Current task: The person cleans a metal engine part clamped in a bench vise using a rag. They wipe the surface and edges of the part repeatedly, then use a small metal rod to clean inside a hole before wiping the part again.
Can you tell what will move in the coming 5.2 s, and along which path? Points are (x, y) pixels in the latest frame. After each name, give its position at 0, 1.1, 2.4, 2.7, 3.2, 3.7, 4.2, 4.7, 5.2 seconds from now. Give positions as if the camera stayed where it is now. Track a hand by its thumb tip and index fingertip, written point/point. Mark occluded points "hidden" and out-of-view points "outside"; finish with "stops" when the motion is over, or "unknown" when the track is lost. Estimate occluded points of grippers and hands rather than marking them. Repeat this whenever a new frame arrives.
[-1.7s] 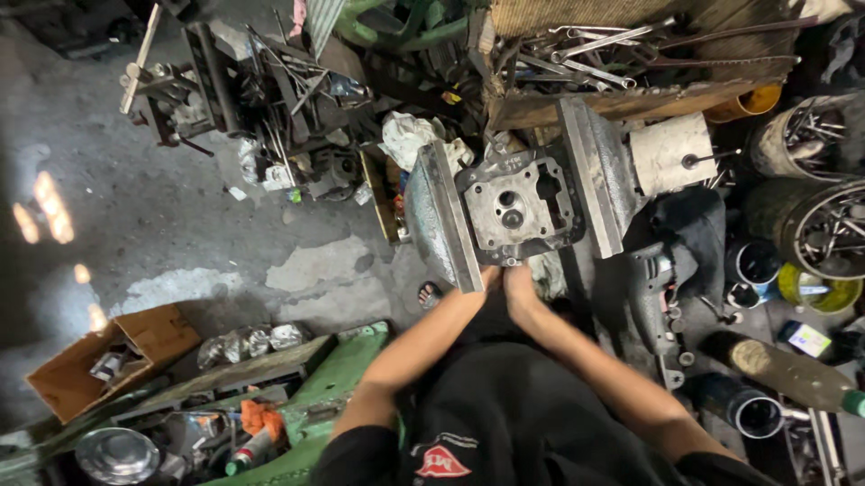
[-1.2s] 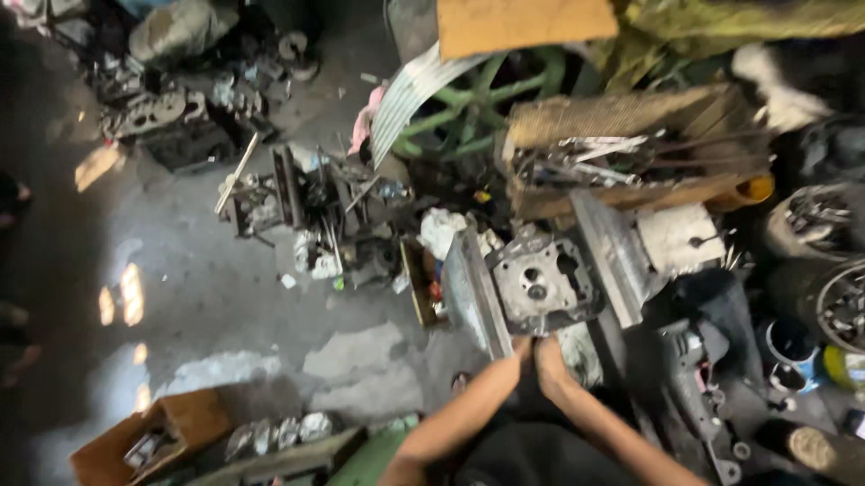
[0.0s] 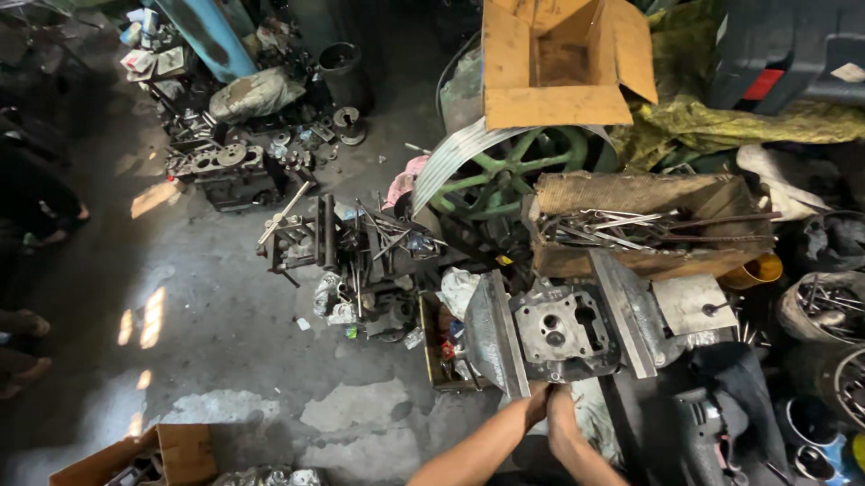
metal engine valve: (554, 339) (551, 337) (555, 334) (554, 335) (559, 337) (564, 331) (570, 322) (568, 331) (554, 341)
right hand: (569, 354)/(556, 350) (550, 351)/(547, 345) (560, 350)/(545, 345) (560, 350)/(544, 344) (561, 345)/(546, 338) (561, 349)/(548, 346) (563, 345)/(554, 339) (565, 353)/(554, 358) (554, 357)/(544, 356)

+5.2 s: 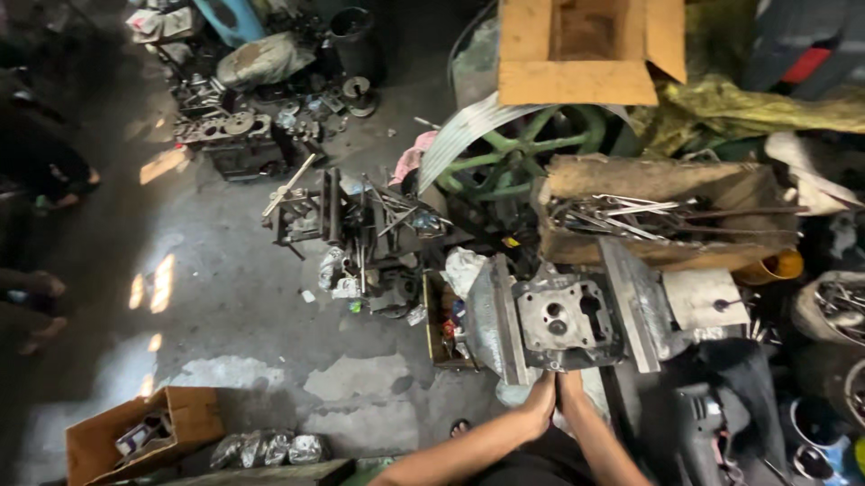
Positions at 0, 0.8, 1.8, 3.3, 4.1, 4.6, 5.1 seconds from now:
metal engine valve: (557, 327) (555, 334) (557, 339) (553, 354) (557, 376) (562, 371) (568, 353)
left hand: (551, 351)/(564, 358) (551, 362)/(568, 372) (550, 364)/(556, 365) (554, 407)/(548, 408) (557, 423)/(553, 414) (566, 432)/(561, 426) (566, 406)/(561, 398)
right hand: (556, 343)/(546, 341) (560, 356)/(539, 352) (562, 355)/(552, 348) (546, 365)/(539, 358) (545, 394)/(539, 387) (546, 373)/(542, 364) (552, 363)/(551, 353)

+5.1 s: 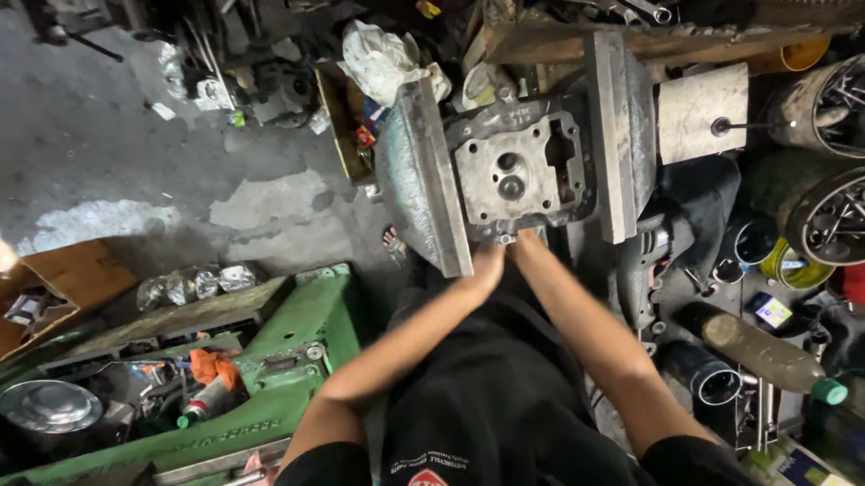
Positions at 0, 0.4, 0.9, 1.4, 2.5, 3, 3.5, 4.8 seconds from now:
dark grey rag: (699, 203) (699, 203) (699, 203) (699, 203) (699, 203) (699, 203) (680, 212) (544, 370)
metal engine valve: (511, 188) (497, 188) (497, 188) (497, 188) (492, 179) hidden hidden (519, 387)
short thin grey rod: hidden (487, 241) (431, 303) (724, 211) hidden hidden hidden hidden
left hand: (500, 229)/(494, 216) (412, 233)/(419, 222) (358, 254)/(360, 241) (370, 262)/(378, 254) (490, 217)/(515, 178) (500, 210)/(522, 182) (233, 463)/(299, 472) (541, 432)/(520, 407)
right hand: (488, 190)/(486, 175) (475, 257)/(467, 236) (441, 290)/(445, 289) (660, 240)/(738, 233) (517, 213)/(499, 198) (508, 207)/(489, 188) (657, 244)/(682, 228) (574, 381)/(566, 364)

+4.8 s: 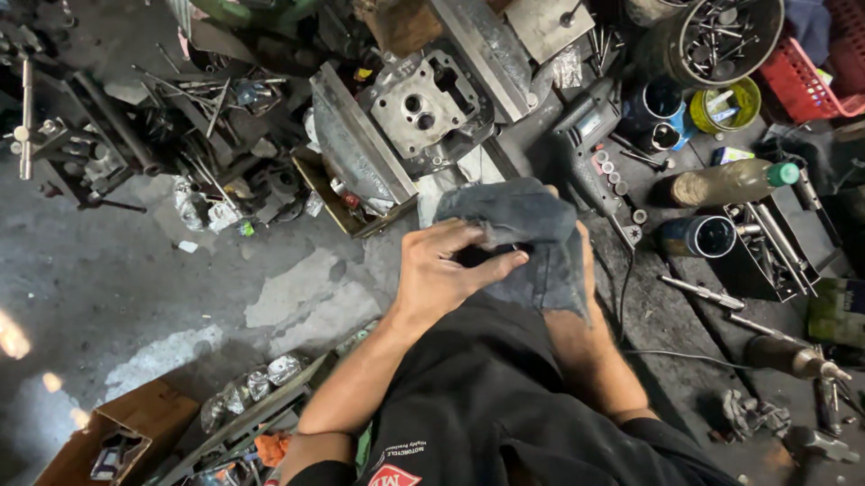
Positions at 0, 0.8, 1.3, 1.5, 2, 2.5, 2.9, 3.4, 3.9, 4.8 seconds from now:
dark grey rag: (520, 236) (521, 202) (556, 250) (554, 241) (644, 190) (571, 205) (613, 196) (546, 164) (539, 169) (498, 159)
metal engine valve: (497, 248) (575, 224) (583, 222) (565, 203) hidden hidden hidden (569, 194) (571, 182) (540, 169)
left hand: (515, 255)/(489, 241) (512, 236)/(505, 227) (541, 233)/(545, 193) (543, 212)/(541, 159) (540, 232)/(538, 214) (523, 210)/(539, 153) (544, 231)/(512, 183) (579, 198)/(579, 197) (570, 251)/(592, 231) (561, 214)/(570, 203)
right hand: (533, 214)/(522, 206) (550, 211)/(533, 181) (545, 234)/(553, 183) (524, 235)/(542, 187) (661, 135)/(666, 112) (612, 160)/(613, 148) (697, 142)/(672, 140) (607, 154)/(583, 161) (588, 160)/(559, 167) (556, 183)/(536, 186)

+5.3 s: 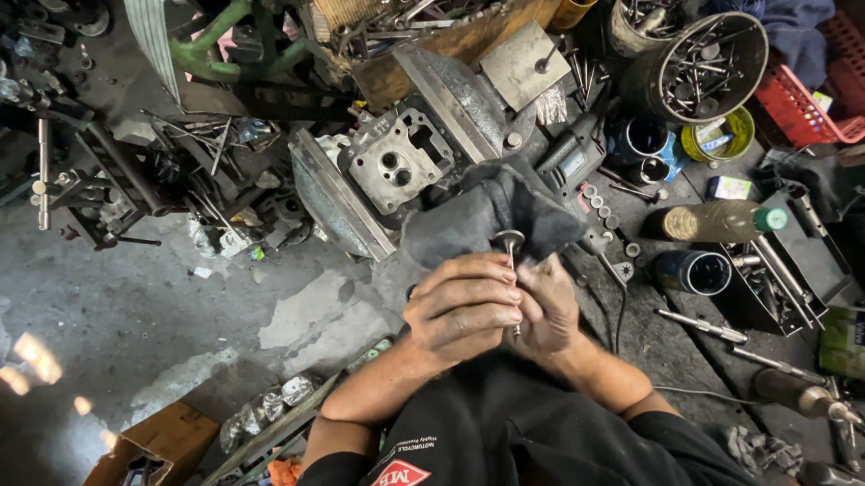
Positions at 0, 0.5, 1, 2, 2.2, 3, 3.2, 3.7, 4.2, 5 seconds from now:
dark grey rag: (489, 213) (488, 216) (498, 209) (588, 212) (590, 247) (533, 279) (539, 284) (423, 156) (442, 227) (463, 266)
metal engine valve: (512, 267) (503, 266) (506, 268) (527, 105) (531, 77) (510, 65) stops
left hand: (514, 300)/(515, 300) (512, 282)/(506, 298) (508, 284)/(500, 296) (503, 231)/(549, 227) (533, 69)/(549, 62) (514, 271)/(521, 260) (485, 261)/(489, 245) (442, 242)/(465, 238) (455, 250)/(479, 248) (464, 254)/(491, 247)
right hand: (535, 267)/(525, 270) (507, 288)/(515, 250) (522, 257)/(519, 222) (638, 230)/(607, 199) (652, 233)/(608, 210) (579, 278)/(576, 262) (583, 259)/(580, 259) (394, 212)/(399, 154) (452, 169)/(416, 144) (431, 187)/(395, 182)

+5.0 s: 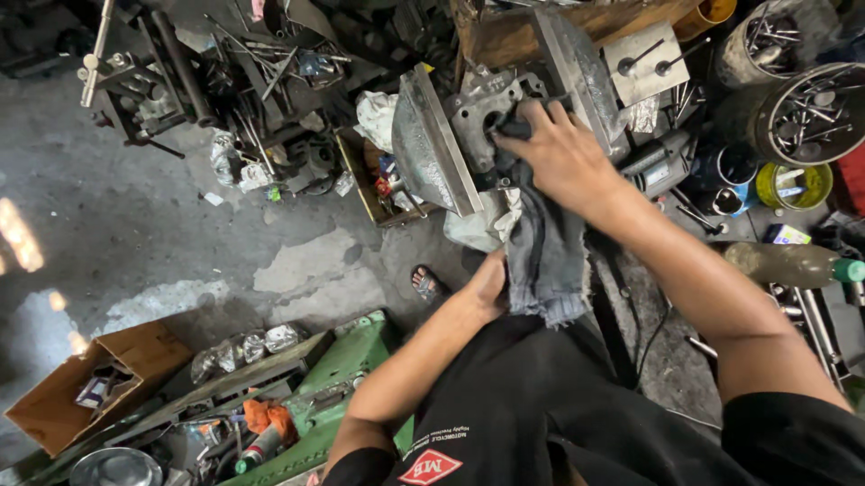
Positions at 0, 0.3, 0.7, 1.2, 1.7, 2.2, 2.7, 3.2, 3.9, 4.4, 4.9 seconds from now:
dark grey rag: (543, 243) (534, 262) (518, 241) (518, 232) (512, 238) (525, 249) (549, 190) (525, 251) (554, 230) (565, 243) (582, 258)
left hand: (529, 235)/(557, 236) (516, 258)/(541, 257) (510, 250)/(535, 251) (520, 259)/(531, 244) (509, 268)/(517, 238) (513, 256)/(526, 239) (518, 237)/(534, 254) (529, 242)/(548, 245) (538, 259)/(529, 224) (539, 249)/(535, 215) (540, 309)/(545, 251)
right hand: (535, 157)/(498, 143) (574, 162)/(580, 174) (526, 162)/(522, 147) (536, 160)/(508, 131) (532, 154)/(509, 131) (530, 165)/(513, 145) (592, 154)/(602, 122) (527, 172)/(496, 129) (580, 213)/(579, 199) (589, 252)/(602, 188) (610, 248)/(597, 257)

